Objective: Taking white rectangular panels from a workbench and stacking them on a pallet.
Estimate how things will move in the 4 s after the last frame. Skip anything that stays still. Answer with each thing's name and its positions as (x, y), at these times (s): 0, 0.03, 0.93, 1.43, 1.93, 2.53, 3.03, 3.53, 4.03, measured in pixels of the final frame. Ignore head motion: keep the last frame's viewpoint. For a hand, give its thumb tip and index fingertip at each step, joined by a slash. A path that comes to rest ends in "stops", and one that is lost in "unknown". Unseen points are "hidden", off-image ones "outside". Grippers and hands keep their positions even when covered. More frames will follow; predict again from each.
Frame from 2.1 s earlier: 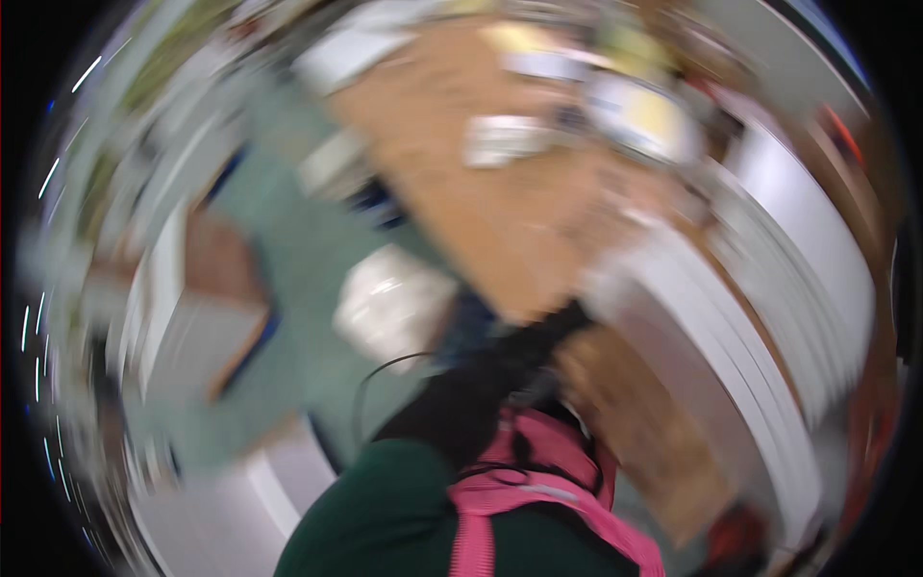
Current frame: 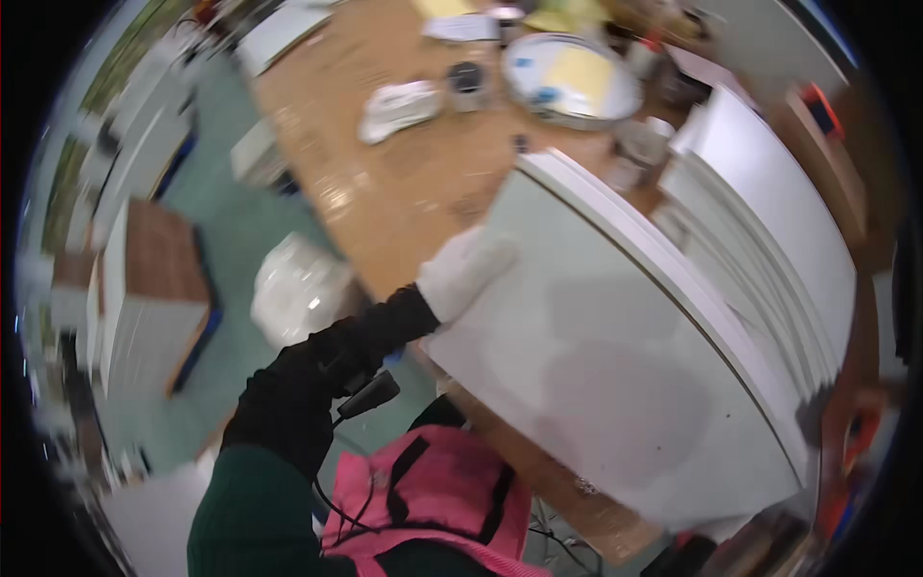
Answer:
bundle of white rectangular panels: (620, 353) (608, 358) (345, 451) (297, 474) (297, 476) (306, 483) (310, 484) (303, 484) (295, 487)
left hand: (505, 258)/(505, 252) (494, 266)/(495, 261) (258, 521)/(289, 520) (276, 566)/(289, 552) (296, 560)/(307, 549) (309, 559)/(321, 550) (314, 561)/(325, 552) (303, 557)/(317, 552) (300, 556)/(314, 550)
right hand: (736, 488)/(748, 493) (738, 483)/(750, 487) (334, 355)/(344, 343) (216, 393)/(235, 397) (221, 413)/(239, 402) (228, 431)/(244, 418) (233, 413)/(255, 414) (244, 417)/(255, 425) (239, 420)/(250, 426)

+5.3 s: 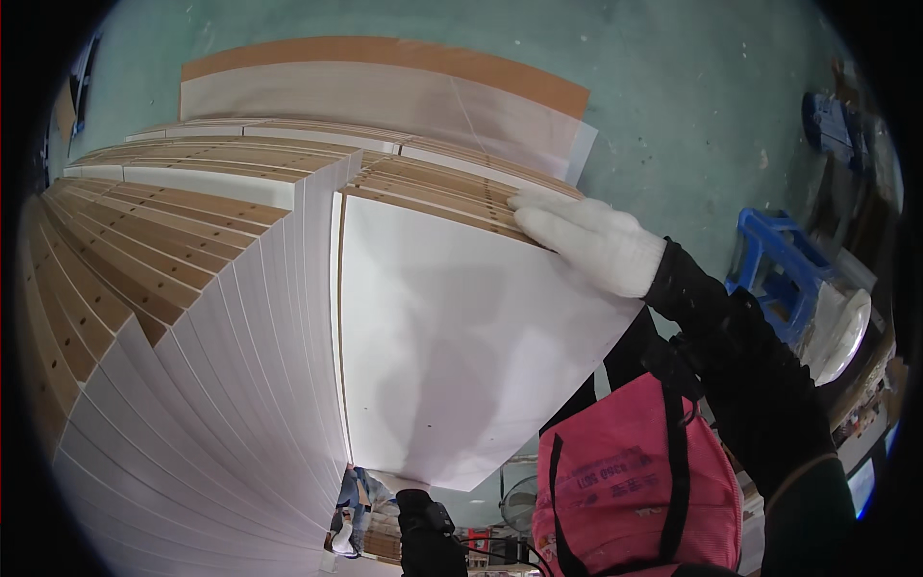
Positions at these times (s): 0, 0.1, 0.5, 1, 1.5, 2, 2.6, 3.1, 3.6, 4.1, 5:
bundle of white rectangular panels: (454, 353) (454, 354) (457, 353) (447, 355) (443, 350) (458, 332) (463, 332) (466, 320) (469, 322) (451, 339) (458, 336)
right hand: (549, 245)/(525, 227) (549, 244)/(526, 226) (545, 241)/(524, 222) (559, 172)/(525, 206) (547, 169)/(520, 207) (548, 209)/(537, 212) (553, 174)/(564, 207) (542, 172)/(519, 181) (514, 213)/(522, 197) (509, 221)/(526, 202) (507, 214)/(521, 180)

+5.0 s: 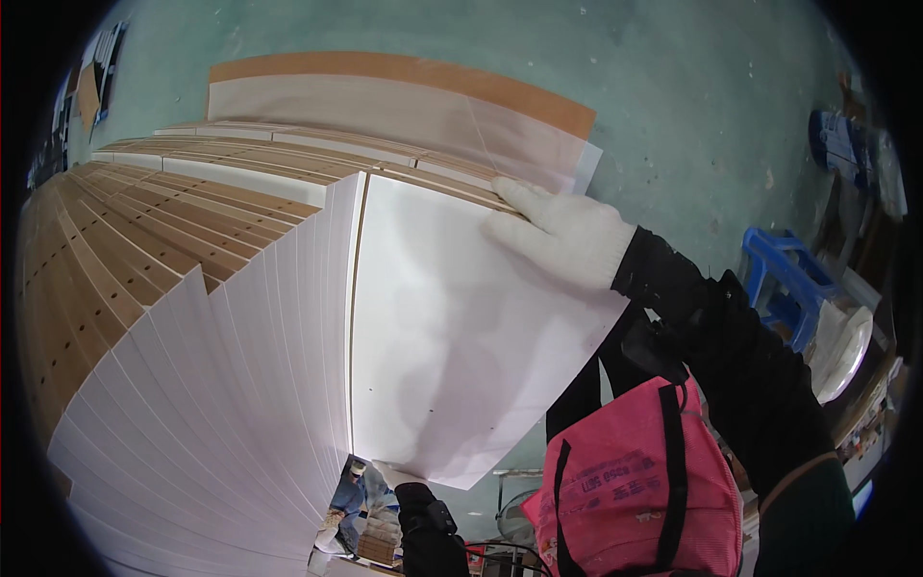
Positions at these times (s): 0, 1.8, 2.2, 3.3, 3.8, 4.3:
bundle of white rectangular panels: (459, 342) (434, 354) (450, 325) (436, 426) (437, 408) (446, 389)
left hand: (371, 457)/(386, 439) (369, 460)/(383, 453) (366, 467)/(381, 452) (461, 475)/(462, 453) (477, 455)/(484, 434) (473, 462)/(479, 438)
right hand: (499, 225)/(516, 195) (562, 299)/(556, 295) (487, 418)/(484, 398) (508, 432)/(508, 403) (512, 430)/(520, 403) (519, 390)/(522, 358)

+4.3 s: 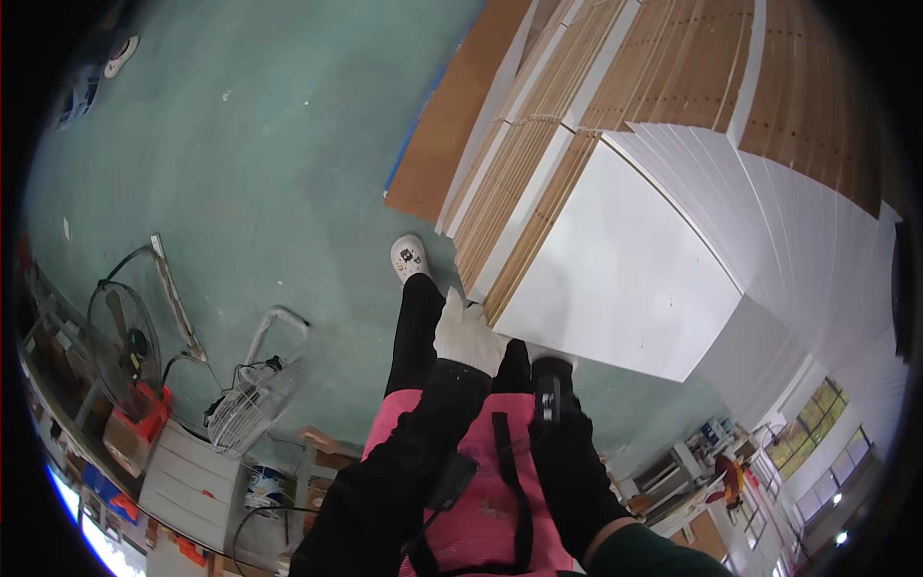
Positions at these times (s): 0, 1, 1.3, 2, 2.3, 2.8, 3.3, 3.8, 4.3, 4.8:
bundle of white rectangular panels: (617, 271) (616, 265) (609, 263) (613, 268) (612, 272) (613, 272) (617, 270) (593, 276) (608, 265) (610, 263)
left hand: (448, 290)/(495, 288) (484, 300)/(494, 298) (437, 301)/(502, 297) (459, 291)/(494, 293) (449, 283)/(503, 292) (446, 296)/(495, 295) (444, 313)/(505, 302) (474, 292)/(479, 285) (505, 219)/(481, 188) (529, 196)/(515, 167)

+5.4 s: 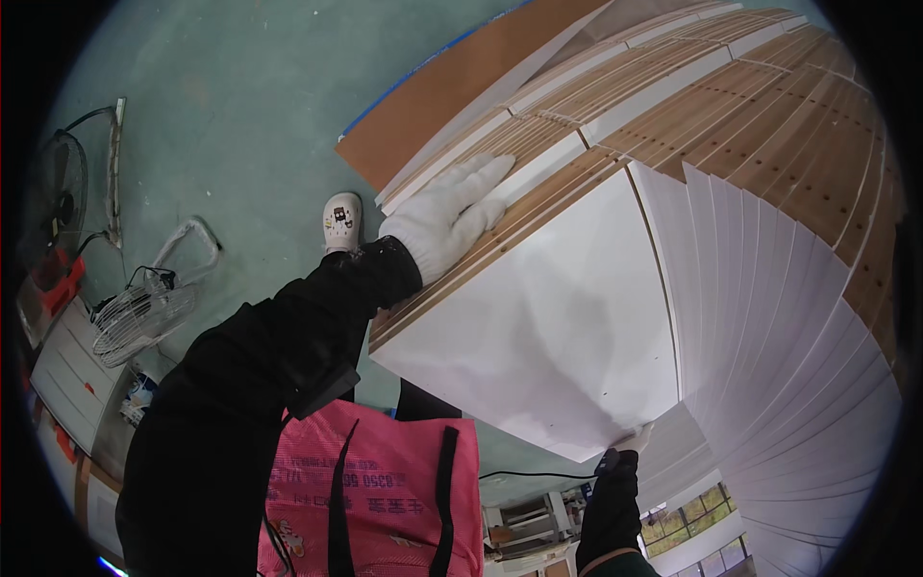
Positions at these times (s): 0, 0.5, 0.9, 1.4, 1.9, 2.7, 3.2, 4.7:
left hand: (494, 206)/(497, 160) (500, 191)/(496, 149) (542, 237)/(542, 188) (534, 231)/(535, 186) (541, 230)/(540, 188) (320, 160)/(345, 136) (206, 282)/(212, 261) (252, 452)/(257, 451)
right hand: (654, 418)/(639, 406) (653, 417)/(634, 408) (653, 416)/(635, 405) (654, 415)/(638, 404) (657, 418)/(643, 408) (560, 452)/(536, 444) (546, 392)/(516, 363) (278, 405)/(298, 397)

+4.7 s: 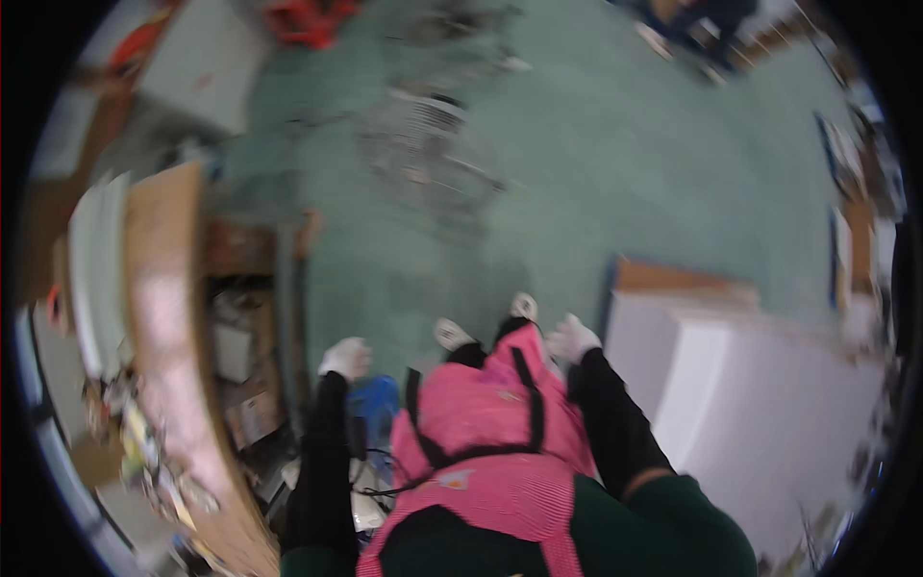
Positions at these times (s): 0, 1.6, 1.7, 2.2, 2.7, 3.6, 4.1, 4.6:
bundle of white rectangular panels: hidden (61, 328) (61, 328) (61, 307) (68, 296) (73, 303) (76, 307) (104, 300)
left hand: (353, 343)/(360, 347) (106, 428)/(106, 427) (100, 414)/(111, 419) (93, 393)/(99, 400) (104, 385)/(117, 378) (124, 448)/(126, 450) (152, 463)/(135, 452) (139, 422)/(140, 420)
right hand: (568, 314)/(553, 325) (62, 149)/(74, 153) (55, 173)/(68, 172) (57, 216)/(68, 204) (61, 204)/(74, 195) (101, 110)/(100, 127) (81, 129)/(85, 146) unknown

